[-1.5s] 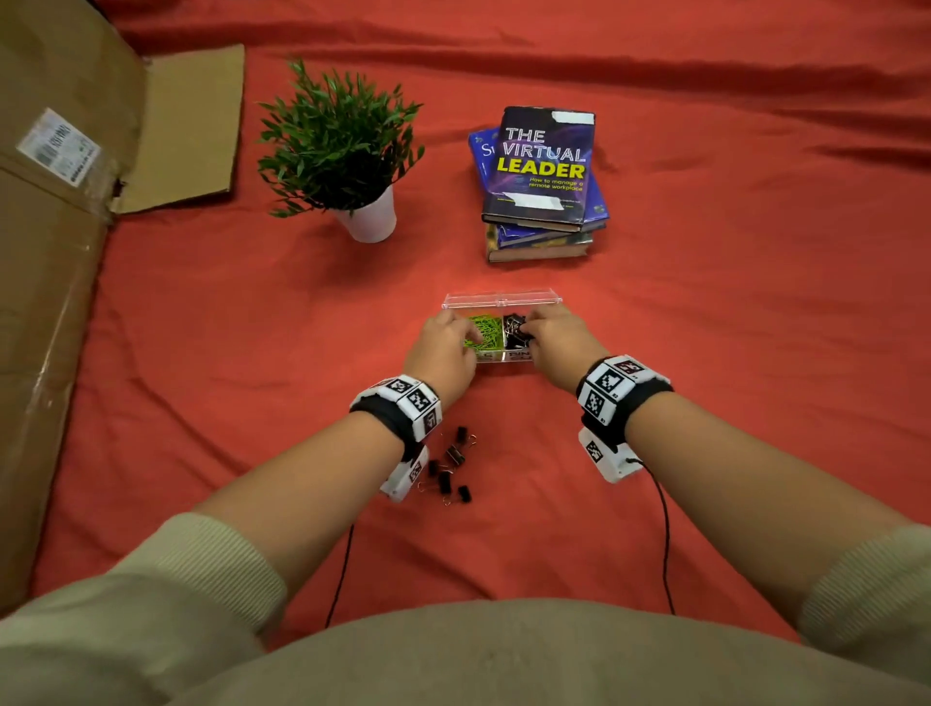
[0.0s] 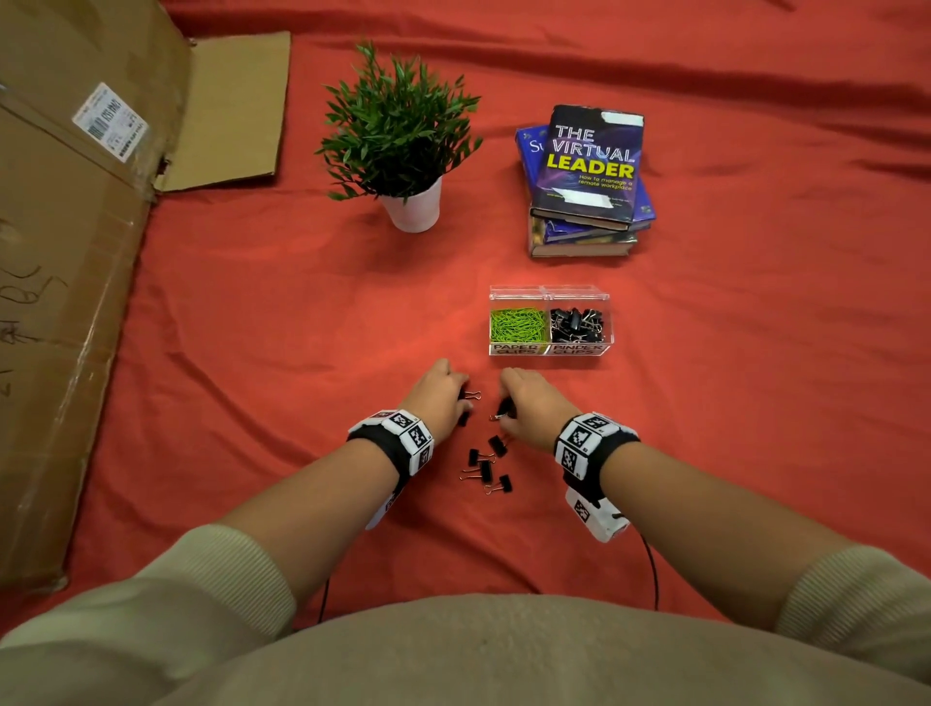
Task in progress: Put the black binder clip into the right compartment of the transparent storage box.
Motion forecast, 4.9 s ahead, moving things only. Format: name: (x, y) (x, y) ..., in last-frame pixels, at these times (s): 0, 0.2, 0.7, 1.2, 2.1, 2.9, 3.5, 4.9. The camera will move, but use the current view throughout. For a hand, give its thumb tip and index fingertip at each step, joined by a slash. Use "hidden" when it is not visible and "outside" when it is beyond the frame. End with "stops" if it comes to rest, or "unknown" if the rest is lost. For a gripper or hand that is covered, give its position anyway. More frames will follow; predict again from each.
black binder clip: (464, 392) (461, 397) (459, 393) (491, 367) hidden hidden hidden hidden
black binder clip: (506, 408) (511, 408) (574, 318) hidden hidden hidden hidden hidden
black binder clip: (498, 445) (498, 445) (498, 445) (508, 452) (588, 307) hidden hidden hidden
black binder clip: (505, 483) (505, 483) (505, 483) (505, 483) (505, 483) (507, 482) (489, 477) (612, 308)
left hand: (473, 403)/(465, 382) (472, 408)/(463, 394) (472, 405)/(465, 392) (510, 376)/(501, 373) (568, 340)/(571, 329) (465, 426)/(477, 408) (473, 454)/(478, 440) (572, 323)/(574, 310)
right hand: (505, 416)/(503, 397) (513, 415)/(512, 407) (565, 329)/(564, 307) (519, 448)/(510, 438) (598, 311)/(587, 307) (517, 489)/(506, 484) (502, 482)/(489, 464) (605, 314)/(610, 307)

